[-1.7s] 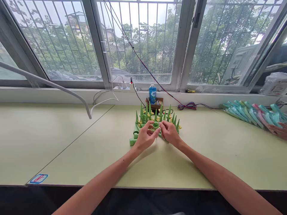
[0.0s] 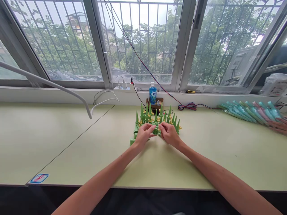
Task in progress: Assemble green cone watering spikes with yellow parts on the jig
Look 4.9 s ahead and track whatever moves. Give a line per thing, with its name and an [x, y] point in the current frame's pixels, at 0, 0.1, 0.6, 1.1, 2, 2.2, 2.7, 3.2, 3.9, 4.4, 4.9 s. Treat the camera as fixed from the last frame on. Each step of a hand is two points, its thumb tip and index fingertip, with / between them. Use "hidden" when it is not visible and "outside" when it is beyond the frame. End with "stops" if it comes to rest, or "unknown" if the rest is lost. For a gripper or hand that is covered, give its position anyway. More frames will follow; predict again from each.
left hand: [156, 125]/[154, 129] [156, 125]/[153, 130] [158, 126]/[157, 132] [159, 128]/[158, 130] [160, 131]/[156, 127] [160, 131]/[156, 127] [159, 132]/[155, 131] [160, 130]/[154, 131] [156, 124]/[158, 136] [158, 126]/[157, 135] [160, 130]/[156, 133]

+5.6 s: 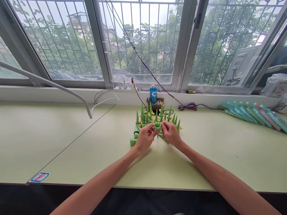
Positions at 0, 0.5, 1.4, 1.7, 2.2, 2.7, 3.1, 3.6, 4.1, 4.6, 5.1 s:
left hand: [160, 130]/[158, 127] [159, 131]/[159, 127] [155, 123]/[154, 130] [158, 125]/[159, 131] [161, 130]/[159, 129] [160, 131]/[161, 128] [160, 131]/[161, 127] [156, 124]/[156, 131] [158, 125]/[158, 133] [160, 128]/[156, 131] [160, 130]/[157, 128]

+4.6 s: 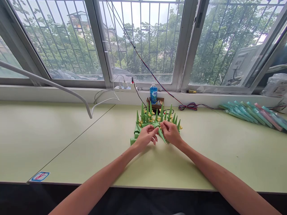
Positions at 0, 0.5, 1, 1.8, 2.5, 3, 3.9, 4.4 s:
left hand: [160, 128]/[156, 131] [161, 130]/[157, 128] [159, 131]/[157, 129] [156, 132]/[160, 131] [158, 124]/[157, 132] [159, 128]/[158, 133] [158, 132]/[158, 134] [159, 129]/[157, 134]

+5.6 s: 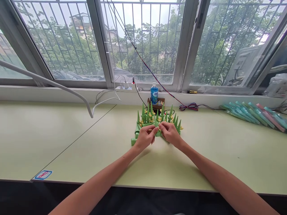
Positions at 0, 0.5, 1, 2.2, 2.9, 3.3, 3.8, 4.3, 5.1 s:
right hand: [159, 125]/[163, 131] [159, 126]/[163, 132] [159, 126]/[163, 133] [155, 132]/[160, 134] [155, 133]/[161, 135] [155, 133]/[161, 135] [154, 132]/[160, 135] [153, 131]/[160, 134] [162, 123]/[165, 129]

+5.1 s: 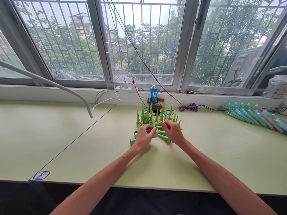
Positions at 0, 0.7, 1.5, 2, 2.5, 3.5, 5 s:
green cone watering spike: [154, 128] [154, 138] [155, 139] [155, 139] [155, 139] [155, 139] [151, 129]
left hand: [158, 128]/[155, 132] [156, 132]/[155, 131] [151, 132]/[153, 134] [150, 135]/[153, 139] [149, 134]/[151, 137] [156, 126]/[153, 128] [156, 129]/[155, 124]
right hand: [161, 123]/[165, 129] [165, 122]/[169, 128] [165, 122]/[164, 124] [162, 126]/[161, 127] [161, 126]/[161, 129] [156, 131]/[156, 130] [161, 126]/[158, 127]

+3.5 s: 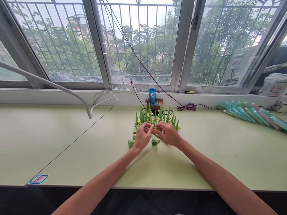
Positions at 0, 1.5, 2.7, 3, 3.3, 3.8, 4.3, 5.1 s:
green cone watering spike: [154, 140] [150, 129] stops
right hand: [154, 131]/[154, 130] [159, 126]/[157, 128] [157, 129]/[155, 129] [157, 128]/[156, 129] [157, 128]/[157, 130] [157, 129]/[156, 130] [157, 128]/[156, 130] [156, 130]/[155, 130]

